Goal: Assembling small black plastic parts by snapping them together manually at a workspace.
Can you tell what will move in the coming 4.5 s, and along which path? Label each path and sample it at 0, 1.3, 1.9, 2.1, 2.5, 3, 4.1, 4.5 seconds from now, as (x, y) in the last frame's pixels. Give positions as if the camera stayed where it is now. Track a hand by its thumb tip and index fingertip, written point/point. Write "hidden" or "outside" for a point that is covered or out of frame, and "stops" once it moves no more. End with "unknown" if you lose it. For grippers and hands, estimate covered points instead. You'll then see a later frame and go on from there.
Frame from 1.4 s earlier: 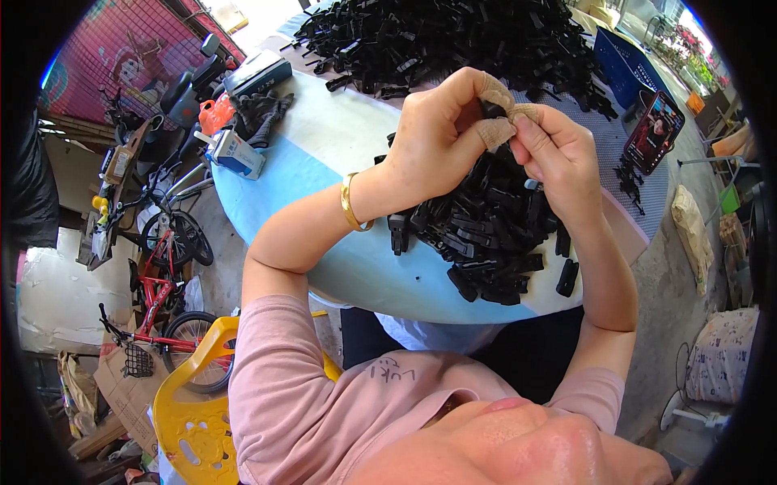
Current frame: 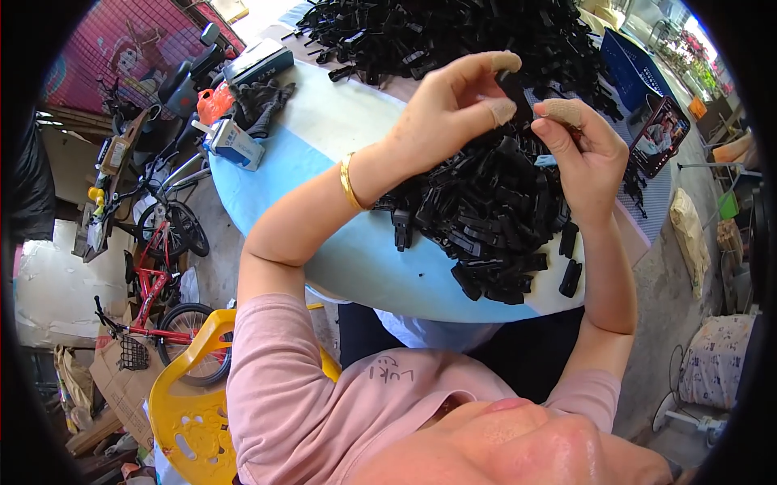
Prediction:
small cutter with light blue handle: (563, 131) (558, 125) (559, 126) (559, 128) (536, 129) (531, 132) (547, 156) (543, 121)
small black plastic part: (515, 95) (514, 116) (521, 138) (517, 128) (506, 107) (495, 118) hidden hidden
small black plastic part: hidden hidden hidden hidden hidden hidden (444, 71) (490, 87)
left hand: (506, 117)/(515, 78) (514, 132)/(524, 68) (502, 158)/(516, 131) (517, 147)/(512, 133) (514, 127)/(509, 95) (508, 129)/(513, 106) (457, 86)/(451, 62) (483, 95)/(493, 77)
right hand: (530, 124)/(536, 111) (518, 125)/(523, 103) (538, 130)/(527, 103) (527, 133)/(519, 105) (538, 120)/(528, 117) (529, 120)/(520, 124) (528, 105)/(526, 99) (515, 113)/(516, 96)

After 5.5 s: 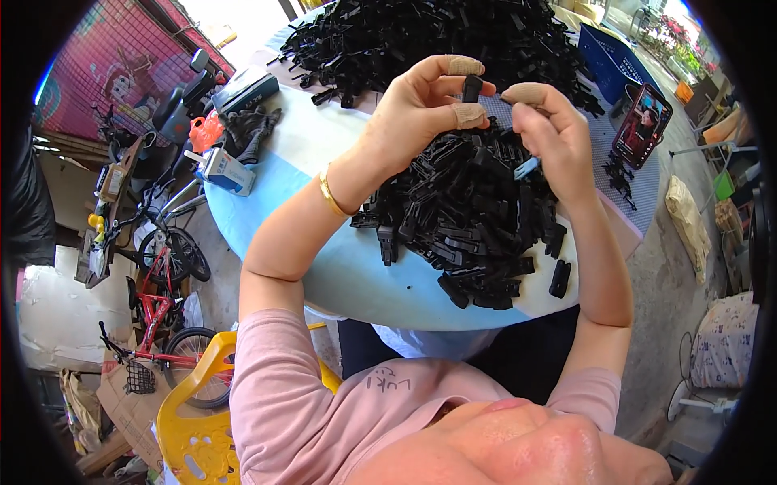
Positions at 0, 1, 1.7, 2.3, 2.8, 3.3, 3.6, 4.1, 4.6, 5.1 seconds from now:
small cutter with light blue handle: (529, 164) (530, 129) (527, 171) (516, 184) (534, 155) (526, 150) (535, 128) (541, 119) (522, 119) (525, 167)
small black plastic part: (471, 90) (480, 76) (488, 112) (475, 113) hidden hidden hidden hidden hidden hidden
small black plastic part: hidden hidden hidden hidden hidden (464, 119) (467, 103) (485, 94) (489, 94) (492, 100)
left hand: (481, 115)/(482, 69) (478, 90)/(477, 64) (500, 139)/(502, 100) (486, 127)/(482, 95) (459, 106)/(471, 90) (459, 122)/(471, 109) (469, 81)/(473, 84) (483, 101)/(473, 71) (492, 117)/(484, 73) (491, 117)/(487, 90)
right hand: (517, 108)/(505, 98) (504, 113)/(498, 99) (507, 112)/(505, 107) (500, 121)/(482, 120) (521, 95)/(510, 90) (515, 100)/(507, 94) (499, 124)/(500, 103) (513, 113)/(515, 102) (493, 129)/(500, 118) (510, 109)/(501, 114)

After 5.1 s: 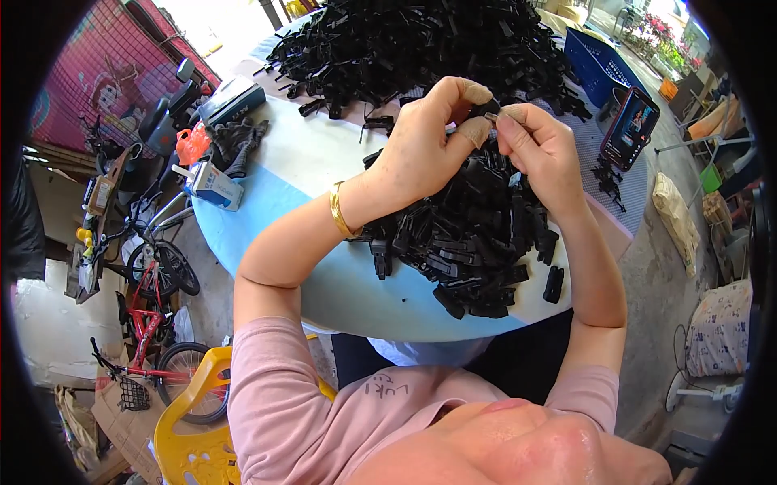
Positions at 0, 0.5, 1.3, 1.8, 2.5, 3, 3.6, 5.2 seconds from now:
small cutter with light blue handle: (516, 177) (513, 185) (522, 128) (516, 186) (528, 170) (519, 171) (530, 134) (512, 185)
small black plastic part: (483, 110) (481, 115) (482, 127) (477, 110) (475, 125) hidden hidden hidden
small black plastic part: hidden hidden hidden hidden hidden (418, 103) (477, 94) (475, 112)
left hand: (482, 128)/(478, 100) (487, 128)/(482, 110) (477, 149)/(496, 99) (483, 130)/(492, 95) (471, 147)/(487, 87) (413, 109)/(419, 94) (484, 110)/(488, 78) (497, 132)/(488, 110)
right hand: (501, 119)/(492, 124) (495, 124)/(484, 128) (492, 131)/(503, 108) (500, 120)/(484, 118) (537, 100)/(517, 96) (501, 119)/(491, 111) (495, 130)/(500, 117) (499, 127)/(485, 121)

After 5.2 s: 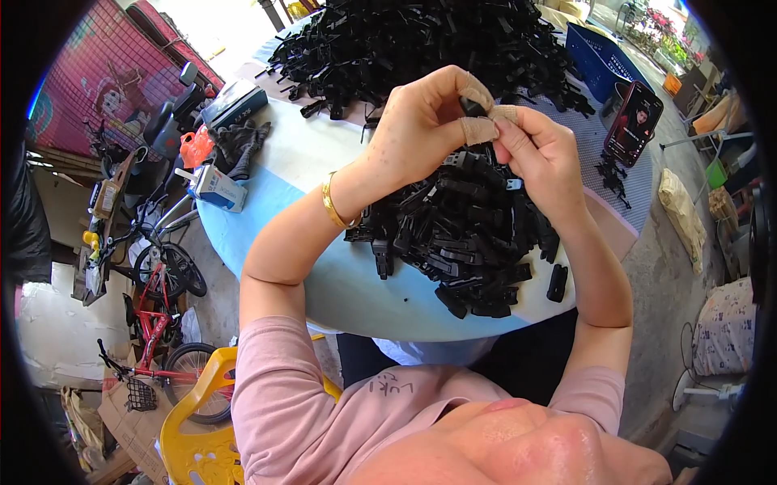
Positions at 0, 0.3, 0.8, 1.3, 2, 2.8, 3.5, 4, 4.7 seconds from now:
small cutter with light blue handle: (514, 182) (522, 176) (543, 121) (522, 164) (522, 171) (487, 117) (505, 91) (513, 125) (522, 171)
small black plastic part: (474, 109) (478, 103) (497, 126) (488, 97) (474, 113) hidden hidden hidden hidden
small black plastic part: hidden hidden hidden hidden hidden (399, 69) (438, 83) (452, 81) (486, 102)
left hand: (496, 128)/(488, 106) (496, 131)/(486, 78) (460, 148)/(479, 96) (478, 115)/(475, 105) (485, 127)/(483, 86) (402, 77)/(405, 51) (440, 76)/(445, 52) (455, 94)/(460, 76) (485, 118)/(481, 98)
right hand: (500, 124)/(485, 118) (505, 114)/(492, 100) (519, 121)/(511, 96) (516, 111)/(506, 106) (506, 110)/(497, 115) (470, 136)/(487, 118) (486, 101)/(490, 98) (489, 109)/(485, 104) (505, 116)/(495, 117)

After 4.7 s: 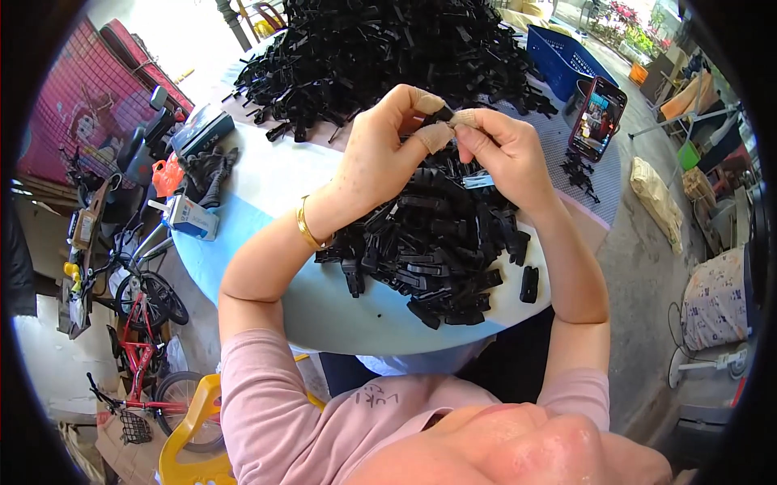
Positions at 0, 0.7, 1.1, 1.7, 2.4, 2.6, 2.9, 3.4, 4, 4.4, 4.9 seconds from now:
small cutter with light blue handle: (478, 181) (491, 124) (481, 123) (478, 192) (484, 172) (486, 169) (476, 134) (481, 176) (478, 184) (495, 123) (480, 181)
small black plastic part: (438, 116) (423, 104) (440, 125) (428, 119) (410, 136) hidden hidden hidden hidden hidden hidden
small black plastic part: hidden hidden hidden hidden hidden hidden (432, 94) (443, 108) (433, 115) (426, 103) (441, 111)
left hand: (439, 132)/(434, 112) (412, 88)/(431, 78) (450, 144)/(452, 111) (444, 134)/(435, 109) (407, 140)/(422, 117) (414, 115)/(420, 88) (436, 102)/(428, 75) (445, 123)/(441, 103) (439, 123)/(437, 95) (415, 88)/(434, 76) (447, 133)/(449, 97)
right hand: (458, 129)/(449, 130) (459, 128)/(464, 111) (453, 122)/(453, 118) (454, 126)/(439, 129) (462, 112)/(451, 111) (459, 118)/(454, 109) (448, 135)/(453, 119) (466, 112)/(460, 119) (458, 117)/(444, 122) (463, 125)/(468, 103) (465, 116)/(457, 116)

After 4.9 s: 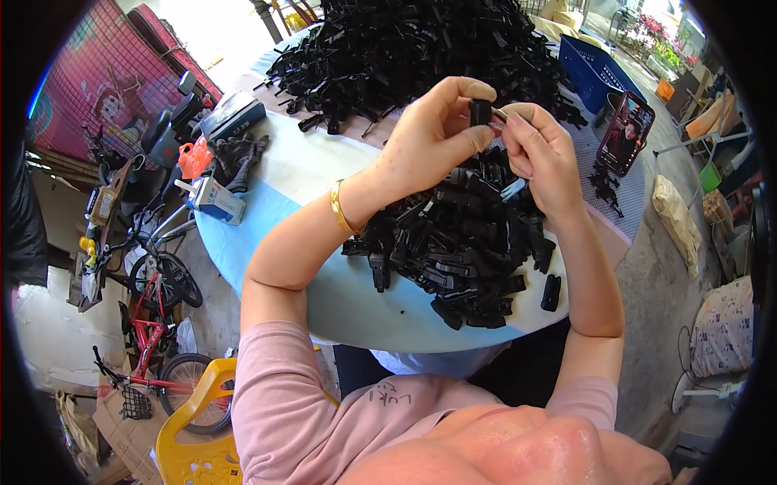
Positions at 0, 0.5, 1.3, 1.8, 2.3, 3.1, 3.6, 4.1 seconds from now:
small cutter with light blue handle: (515, 186) (512, 195) (516, 169) (519, 170) (520, 129) (497, 134) (530, 135) (514, 129)
small black plastic part: hidden hidden hidden (475, 110) (487, 134) (469, 120) (468, 111) (480, 123)
left hand: (485, 137)/(489, 101) (480, 133)/(482, 110) (382, 116)/(381, 107) (464, 107)/(475, 95) (479, 129)/(481, 126) (477, 131)/(475, 105) (452, 94)/(475, 81) (488, 149)/(494, 104)
right hand: (503, 121)/(495, 121) (494, 128)/(480, 129) (500, 119)/(491, 117) (509, 112)/(497, 97) (496, 130)/(492, 100) (488, 131)/(481, 135) (497, 138)/(504, 124) (489, 133)/(487, 130)

